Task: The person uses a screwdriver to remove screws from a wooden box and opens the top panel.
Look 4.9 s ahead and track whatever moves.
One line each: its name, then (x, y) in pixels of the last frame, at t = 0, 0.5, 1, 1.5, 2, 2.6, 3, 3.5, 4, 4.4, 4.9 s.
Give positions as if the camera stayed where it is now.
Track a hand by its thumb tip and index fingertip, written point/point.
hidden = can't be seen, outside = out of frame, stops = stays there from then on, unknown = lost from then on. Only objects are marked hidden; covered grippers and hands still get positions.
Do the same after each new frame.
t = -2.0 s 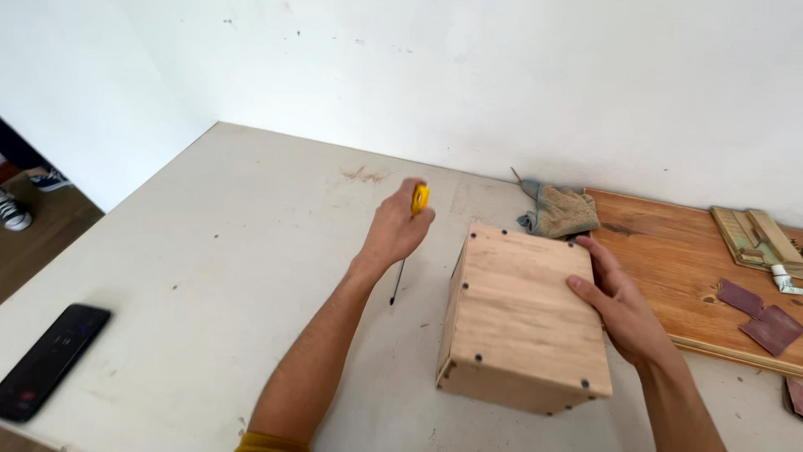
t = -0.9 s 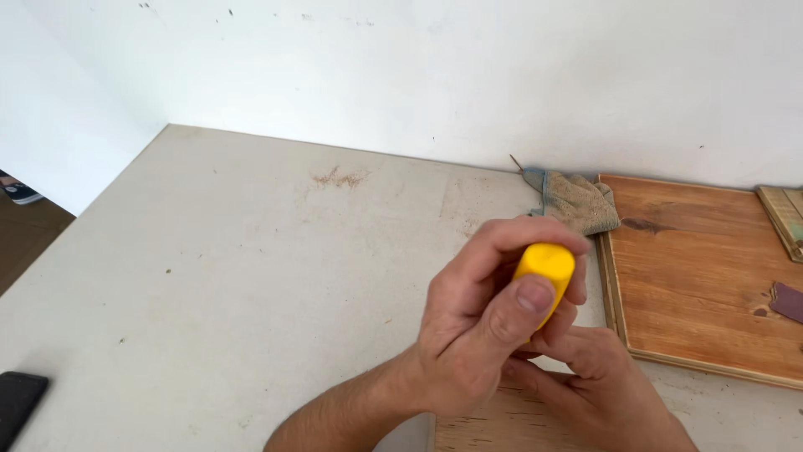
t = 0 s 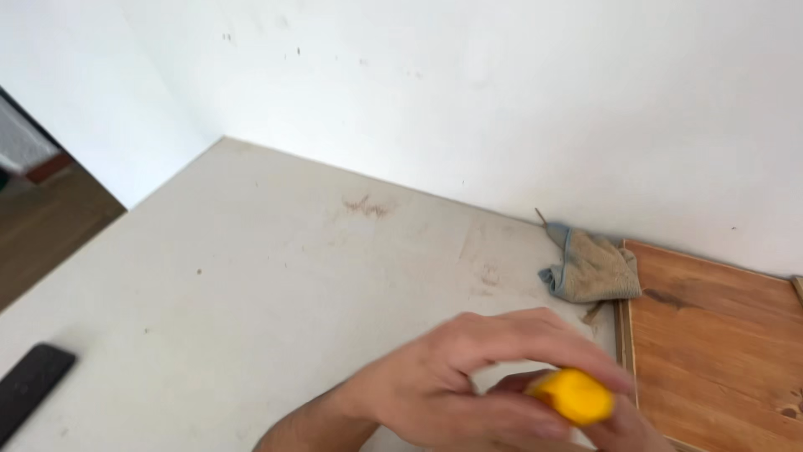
yellow-handled screwdriver: (567, 394) (555, 394) (558, 415) (562, 401) (536, 396) (580, 422) (554, 360) (536, 354) (553, 407) (547, 418) (566, 404)
left hand: (561, 414)/(615, 362) (543, 421)/(583, 386) (571, 419)/(600, 371) (573, 398)/(581, 361) (573, 403)/(575, 359) (592, 414)/(596, 380) (574, 400)/(600, 381) (564, 386)/(582, 357) (577, 424)/(622, 386) (573, 433)/(613, 393) (582, 433)/(620, 383)

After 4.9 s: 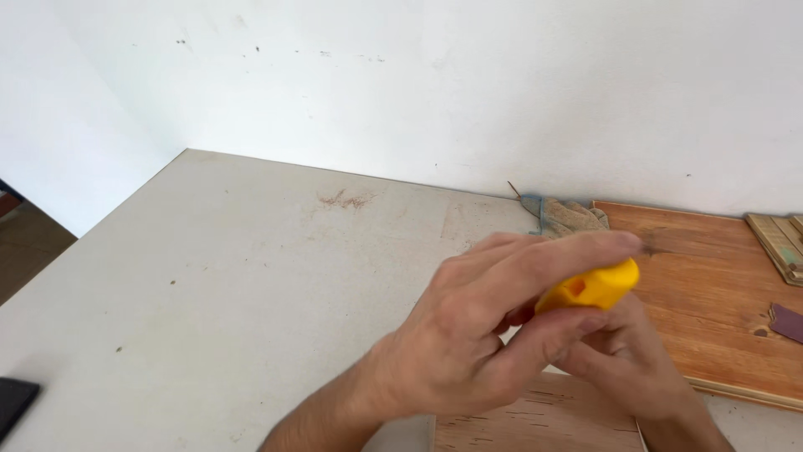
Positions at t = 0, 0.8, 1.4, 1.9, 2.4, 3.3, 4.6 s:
yellow-handled screwdriver: (582, 291) (558, 289) (569, 278) (597, 315) (606, 297) (602, 312) (581, 300)
left hand: (602, 316)/(631, 254) (604, 298)/(581, 227) (603, 287)/(600, 234) (585, 311)/(631, 253) (601, 287)/(641, 235) (592, 313)/(598, 279) (593, 305)/(626, 231)
right hand: (541, 329)/(552, 315) (518, 346)/(530, 308) (527, 337)/(549, 334) (538, 350)/(534, 306) (557, 319)/(564, 314) (580, 272)/(596, 269) (554, 324)/(559, 315)

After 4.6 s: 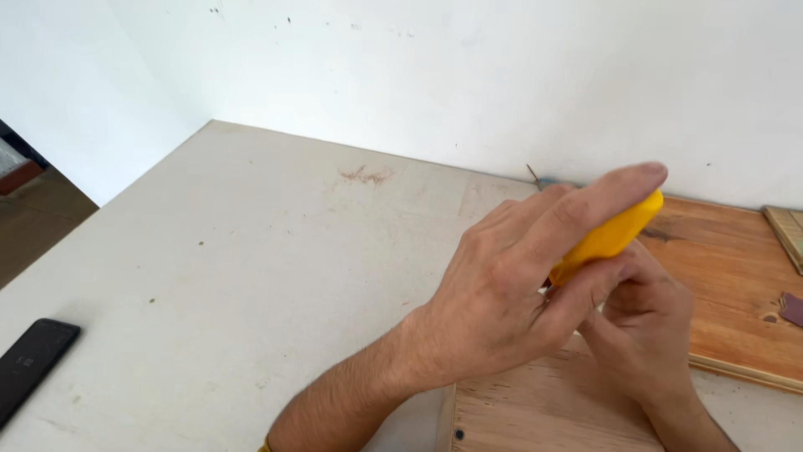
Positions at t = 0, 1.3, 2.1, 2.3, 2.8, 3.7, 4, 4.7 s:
yellow-handled screwdriver: (600, 244) (670, 256) (697, 276) (691, 271) (720, 280) (736, 274) (786, 288) outside
black screw: hidden (617, 344) (645, 350) (646, 348) (658, 348) (661, 346) (679, 354) (715, 363)
left hand: (610, 252)/(647, 178) (688, 266)/(683, 193) (691, 284)/(701, 217) (683, 283)/(695, 223) (696, 290)/(722, 219) (724, 282)/(768, 221) outside outside
right hand: (567, 286)/(572, 278) (646, 329)/(622, 306) (631, 309)/(633, 307) (626, 305)/(627, 301) (634, 311)/(643, 312) (644, 304)/(660, 289) (652, 290)/(682, 284) (654, 303)/(666, 273)

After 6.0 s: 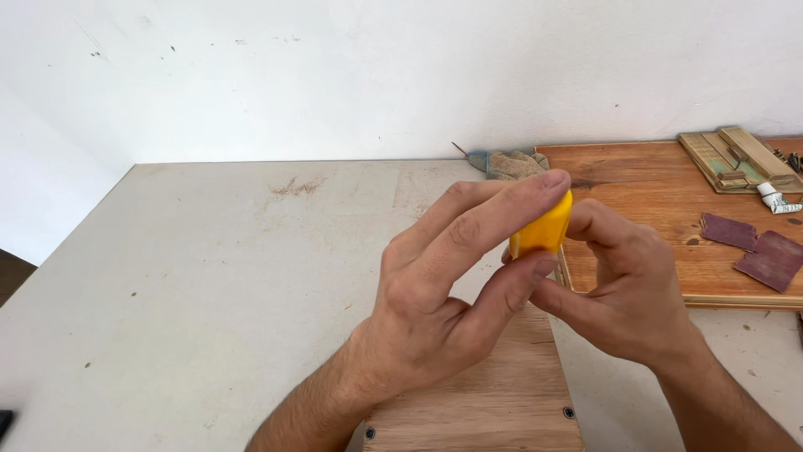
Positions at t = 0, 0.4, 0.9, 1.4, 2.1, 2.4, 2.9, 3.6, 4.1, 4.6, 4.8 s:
yellow-handled screwdriver: (537, 239) (537, 240) (215, 237) (95, 283) (125, 288) (106, 296) (158, 282) (176, 283) (102, 304) (142, 282) (301, 311)
left hand: (536, 245)/(546, 189) (540, 242)/(546, 187) (329, 209)/(265, 118) (358, 220)/(312, 130) (353, 238)/(306, 148) (353, 242)/(310, 151) (355, 243)/(308, 154) (359, 250)/(314, 159) (351, 246)/(301, 156) (337, 200)/(335, 145) (363, 265)/(381, 239)
right hand: (522, 272)/(528, 244) (525, 276)/(514, 242) (509, 308)/(530, 318) (512, 307)/(526, 312) (510, 313)/(511, 313) (516, 312)/(512, 310) (514, 319)/(505, 295) (517, 318)/(506, 304) (519, 311)/(515, 311) (519, 312)/(512, 314) (517, 310)/(523, 315)

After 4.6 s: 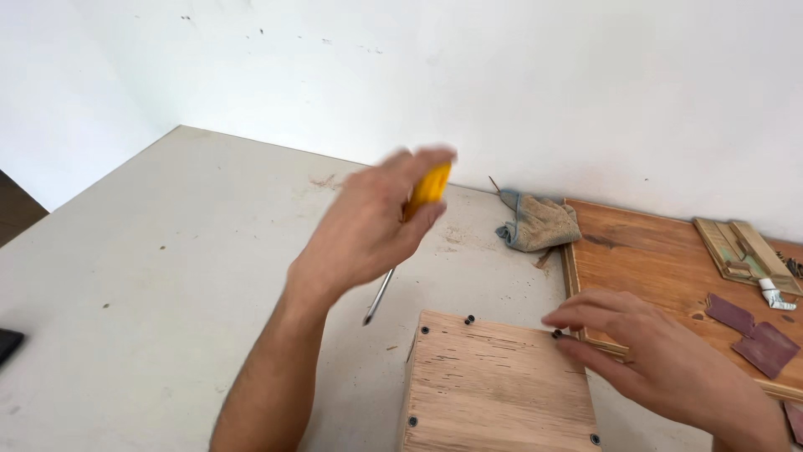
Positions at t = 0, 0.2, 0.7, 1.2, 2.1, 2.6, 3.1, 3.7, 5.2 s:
yellow-handled screwdriver: (409, 229) (383, 293) (361, 359) stops
black screw: (469, 319) (469, 319) (469, 319) (471, 318) (471, 319) (468, 313) hidden hidden (264, 327)
black screw: (557, 334) (557, 334) (558, 334) (558, 334) (558, 333) (559, 333) hidden hidden (478, 329)
left hand: (438, 203)/(450, 156) (414, 268)/(432, 248) (414, 281)/(403, 275) (469, 317)/(472, 325) (467, 321)/(476, 317) (464, 294)/(449, 304) (352, 271)/(358, 281) (334, 277)/(338, 281) (462, 328)/(455, 331)
right hand: (560, 340)/(549, 342) (559, 338)/(559, 344) (556, 338)/(548, 334) (556, 333)/(563, 337) (559, 341)/(551, 331) (565, 338)/(560, 334) (550, 345)/(550, 344) (552, 336)/(550, 346) (516, 344)/(523, 267)

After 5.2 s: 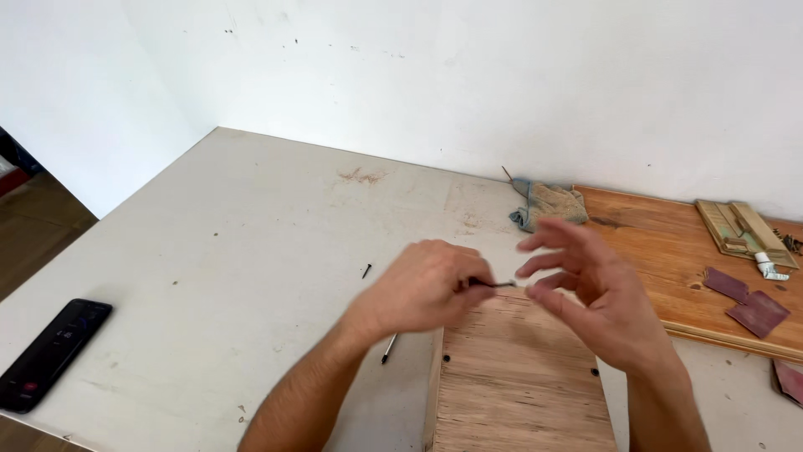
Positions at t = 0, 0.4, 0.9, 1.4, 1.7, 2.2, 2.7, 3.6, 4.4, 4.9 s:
yellow-handled screwdriver: (393, 343) (393, 343) (406, 302) (411, 193) (418, 219) (472, 251) (469, 237) (483, 254) (487, 249) (490, 260)
black screw: (499, 285) hidden hidden hidden hidden (355, 252) stops
left hand: (487, 282)/(481, 287) (333, 257)/(343, 263) (405, 262)/(401, 257) (429, 209)/(427, 163) (443, 230)/(407, 172) (493, 259)/(488, 208) (487, 253)/(486, 196) (506, 249)/(507, 216) (495, 260)/(502, 205) (491, 270)/(512, 217)
right hand: (531, 289)/(536, 230) (519, 289)/(515, 226) (494, 296)/(480, 272) (480, 328)/(458, 292) (483, 345)/(463, 309) (501, 340)/(483, 316) (489, 341)/(453, 312) (478, 336)/(461, 317) stops

